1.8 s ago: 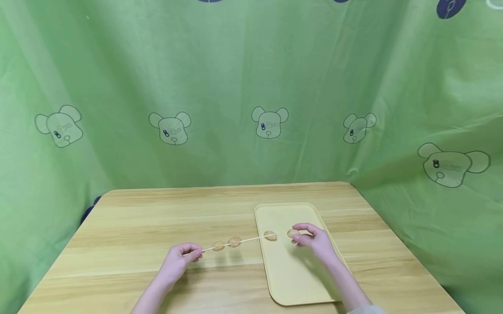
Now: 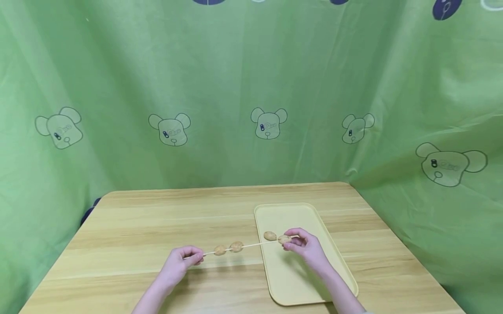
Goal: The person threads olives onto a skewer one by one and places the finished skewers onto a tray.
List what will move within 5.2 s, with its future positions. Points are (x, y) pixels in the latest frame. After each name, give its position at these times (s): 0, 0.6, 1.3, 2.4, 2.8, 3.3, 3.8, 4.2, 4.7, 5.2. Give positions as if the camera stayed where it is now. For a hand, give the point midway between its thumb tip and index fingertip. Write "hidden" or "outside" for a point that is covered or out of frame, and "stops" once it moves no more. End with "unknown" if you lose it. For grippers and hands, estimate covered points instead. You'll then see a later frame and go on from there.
wooden skewer with olives: (237, 247) (235, 247) (238, 246) (241, 243) (242, 243) (246, 243) stops
small tan olive: (284, 239) (284, 239) (282, 238) (278, 238) (276, 239) (272, 239) stops
left hand: (217, 254) (217, 254) (219, 253) (222, 251) (223, 251) (227, 251) stops
right hand: (296, 239) (296, 239) (294, 237) (291, 237) (288, 238) (284, 237) stops

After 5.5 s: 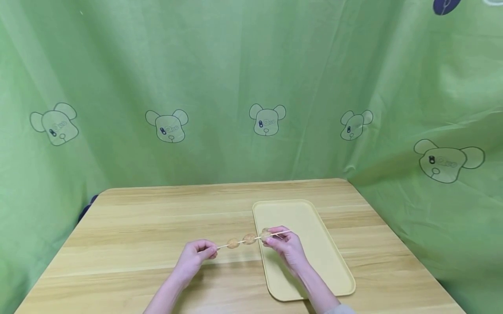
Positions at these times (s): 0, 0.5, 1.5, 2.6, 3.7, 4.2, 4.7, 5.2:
wooden skewer with olives: (249, 239) (250, 240) (235, 237) (232, 238) stops
small tan olive: (266, 235) (265, 237) (249, 233) (247, 234) stops
tan olive: (267, 232) (267, 232) (267, 232) (267, 232) (269, 232) (274, 229) (279, 228) (280, 229)
left hand: (230, 247) (231, 248) (217, 247) (214, 247) stops
right hand: (279, 235) (278, 235) (301, 222) (284, 225) (282, 229) (287, 226) (292, 226) (293, 228)

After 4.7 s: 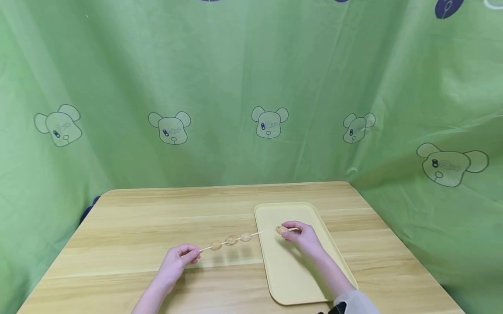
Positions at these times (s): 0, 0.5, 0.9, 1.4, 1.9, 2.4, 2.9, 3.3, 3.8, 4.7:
wooden skewer with olives: (231, 240) (231, 240) (232, 241) (233, 243) (235, 244) (234, 244) (234, 244) (236, 245) (240, 246) (243, 247)
small tan olive: (245, 237) (246, 237) (246, 238) (248, 240) (250, 241) (250, 242) (249, 243) (251, 244) (255, 245) (259, 245)
tan olive: (281, 230) (283, 231) (281, 234) (279, 234) (280, 235) (279, 235) (277, 237) (277, 239) stops
left hand: (213, 250) (213, 249) (214, 250) (215, 251) (216, 252) (217, 252) (216, 252) (217, 252) (221, 253) (225, 254)
right hand: (294, 228) (296, 231) (294, 233) (292, 233) (292, 234) (291, 233) (290, 236) (289, 237) stops

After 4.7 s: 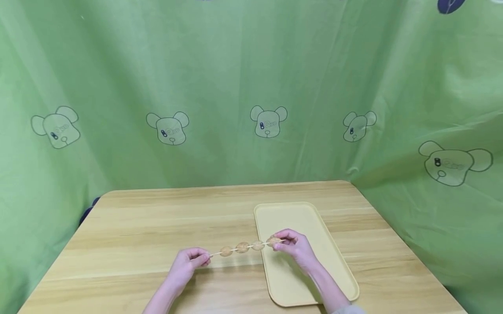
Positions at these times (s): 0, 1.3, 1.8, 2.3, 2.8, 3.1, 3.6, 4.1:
wooden skewer with olives: (242, 248) (243, 252) (242, 253) (248, 255) (253, 258) (258, 256) (274, 249) (275, 234)
small tan olive: (258, 246) (258, 248) (257, 249) (261, 248) (265, 249) (268, 244) (282, 238) (281, 221)
tan olive: (273, 242) (273, 243) (272, 243) (274, 239) (276, 238) (278, 233) (290, 226) (285, 210)
left hand: (224, 255) (223, 260) (223, 262) (231, 273) (239, 283) (248, 286) (267, 282) (280, 267)
right hand: (287, 241) (285, 241) (285, 241) (287, 237) (290, 234) (293, 229) (307, 223) (336, 229)

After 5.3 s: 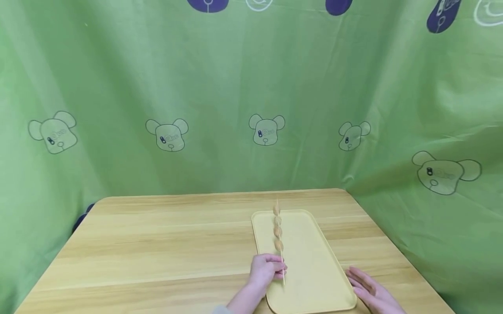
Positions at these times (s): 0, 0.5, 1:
wooden skewer with olives: (277, 232) (283, 243) (286, 246)
small tan olive: (277, 221) (281, 232) (284, 234)
tan olive: (277, 210) (278, 222) (282, 224)
left hand: (296, 261) (305, 269) (308, 272)

